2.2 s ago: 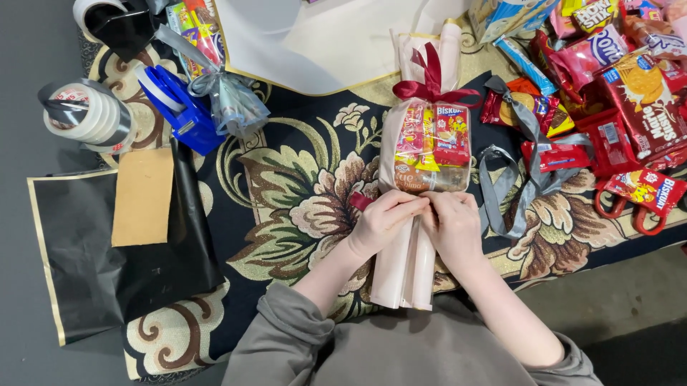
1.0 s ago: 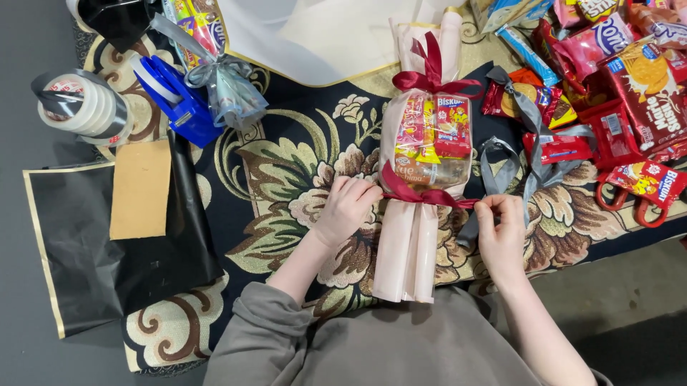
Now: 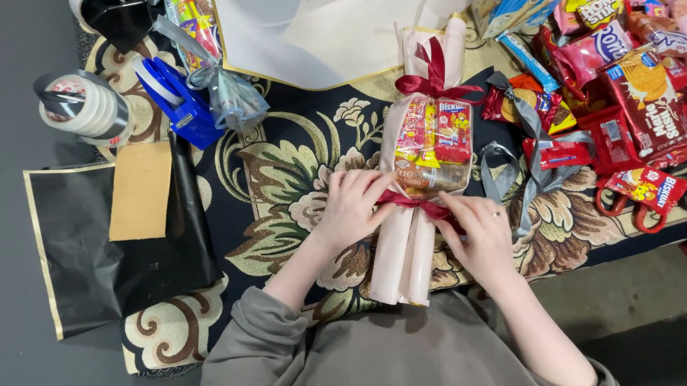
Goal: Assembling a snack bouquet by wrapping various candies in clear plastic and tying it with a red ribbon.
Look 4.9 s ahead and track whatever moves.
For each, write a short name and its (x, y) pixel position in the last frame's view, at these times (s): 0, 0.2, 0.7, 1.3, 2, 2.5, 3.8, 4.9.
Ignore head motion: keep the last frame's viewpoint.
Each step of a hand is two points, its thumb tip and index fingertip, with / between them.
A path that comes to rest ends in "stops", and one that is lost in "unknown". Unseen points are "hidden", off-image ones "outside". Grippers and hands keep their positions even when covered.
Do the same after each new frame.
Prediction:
red satin ribbon: (419, 203) (418, 200) (424, 208) (437, 200) (442, 194) (420, 206) (393, 209) (410, 205)
left hand: (389, 200)/(393, 176) (396, 206)/(402, 186) (410, 236)/(407, 234) (437, 206)/(427, 213) (449, 201)/(443, 200) (400, 194)/(402, 200) (387, 202)/(394, 203) (377, 174)/(380, 190)
right hand: (447, 216)/(450, 198) (422, 227)/(418, 223) (463, 216)/(454, 209) (471, 193)/(465, 192) (457, 195)/(466, 174) (468, 201)/(463, 175) (395, 204)/(398, 200) (437, 178)/(434, 165)

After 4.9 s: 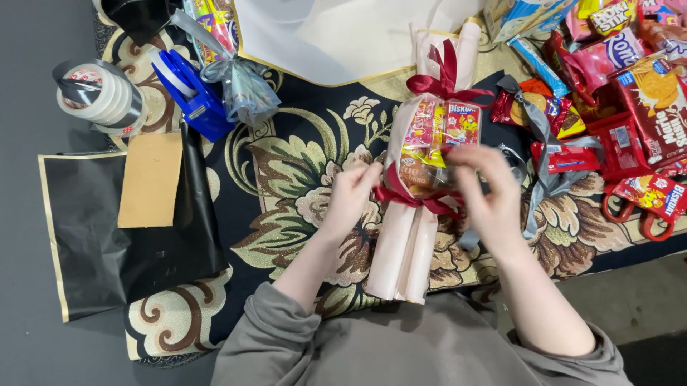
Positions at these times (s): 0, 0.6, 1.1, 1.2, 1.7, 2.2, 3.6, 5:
pink-wrapped snack bouquet: (429, 159) (434, 158) (435, 159) (436, 158) (436, 159) (436, 159) (418, 156) (411, 169)
red satin ribbon: (420, 202) (431, 201) (431, 203) (424, 204) (422, 220) (434, 211) (416, 217) (407, 231)
left hand: (388, 170)/(390, 187) (412, 205)/(420, 189) (413, 220)/(412, 228) (411, 205)/(412, 210) (428, 210)/(433, 204) (423, 230)/(427, 223) (367, 118)/(379, 116) (361, 114)/(375, 126)
right hand: (449, 175)/(446, 162) (461, 211)/(462, 199) (456, 210)/(460, 199) (448, 210)/(450, 192) (435, 221)/(430, 219) (467, 220)/(472, 208) (486, 135)/(457, 120) (454, 115)/(421, 126)

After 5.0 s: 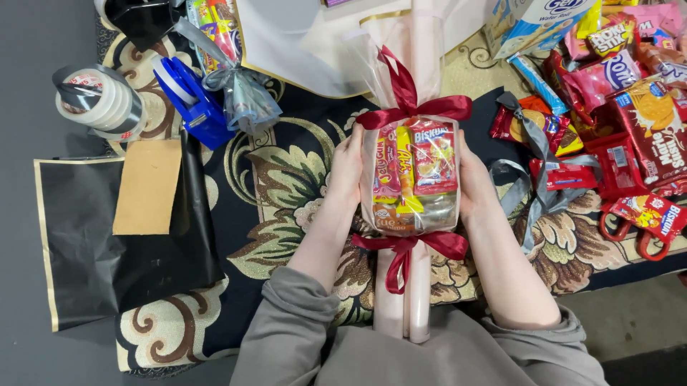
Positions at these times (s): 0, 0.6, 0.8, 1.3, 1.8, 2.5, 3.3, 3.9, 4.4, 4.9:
pink-wrapped snack bouquet: (411, 180) (424, 157) (424, 160) (421, 164) (425, 173) (476, 175) (512, 169) (524, 149) (508, 161) (508, 161)
red satin ribbon: (406, 242) (414, 216) (414, 216) (408, 222) (421, 228) (504, 218) (535, 220) (485, 267) (485, 260) (485, 260)
gray satin ribbon: (541, 182) (541, 182) (541, 182) (541, 182) (532, 182) (557, 115) (579, 124) stops
small red snack packet: (566, 174) (566, 174) (566, 174) (566, 174) (583, 172) hidden hidden hidden hidden hidden
left hand: (362, 124)/(376, 136) (377, 133)/(391, 146) (376, 135)/(392, 143) (375, 139)/(391, 144) (372, 154)/(394, 162) (427, 156)/(437, 163) (473, 143)/(455, 151) (398, 146)/(390, 137) (230, 129)/(187, 111) (206, 131)/(182, 113)
right hand: (455, 129)/(422, 138) (473, 143)/(447, 152) (479, 150)/(450, 155) (484, 160)/(460, 160) (495, 156)/(499, 129) (553, 139)/(558, 127) (504, 198)/(552, 142) (425, 142)/(431, 89) (338, 159)/(343, 135) (337, 162)/(339, 143)

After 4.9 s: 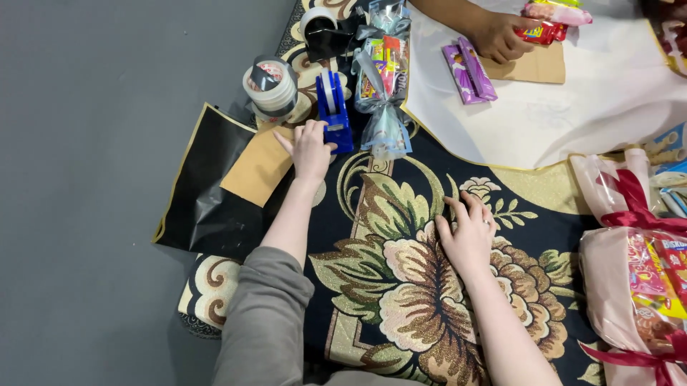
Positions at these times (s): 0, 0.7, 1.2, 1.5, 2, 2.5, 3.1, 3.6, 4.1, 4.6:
brown cardboard piece: (259, 165) (268, 195) (282, 222) (361, 244) (415, 230) (477, 203) (577, 231) outside stops
black wrapping paper with gold edge: (225, 193) (242, 212) (261, 251) (348, 257) (396, 236) (402, 244) (509, 249) (485, 256) (454, 255) (454, 255)
clear plastic sheets: hidden (253, 137) (253, 163) (340, 177) (407, 165) (390, 167) (390, 167) (338, 228) (412, 237) (446, 177)
left hand: (334, 144)/(325, 123) (305, 207)/(290, 193) (351, 289)/(334, 240) (376, 323)/(401, 301) (398, 304)/(409, 299) (324, 287)/(354, 258) (497, 307)/(532, 303) (358, 270)/(358, 239) (407, 286)/(417, 264) (418, 249)/(396, 211)
right hand: (438, 216)/(446, 200) (436, 215)/(444, 200) (345, 244)/(349, 222) (436, 296)/(436, 277) (409, 287)/(417, 237) (518, 261)/(516, 256) outside (422, 293)/(431, 253) (459, 254)/(471, 219) (462, 250)/(473, 219)

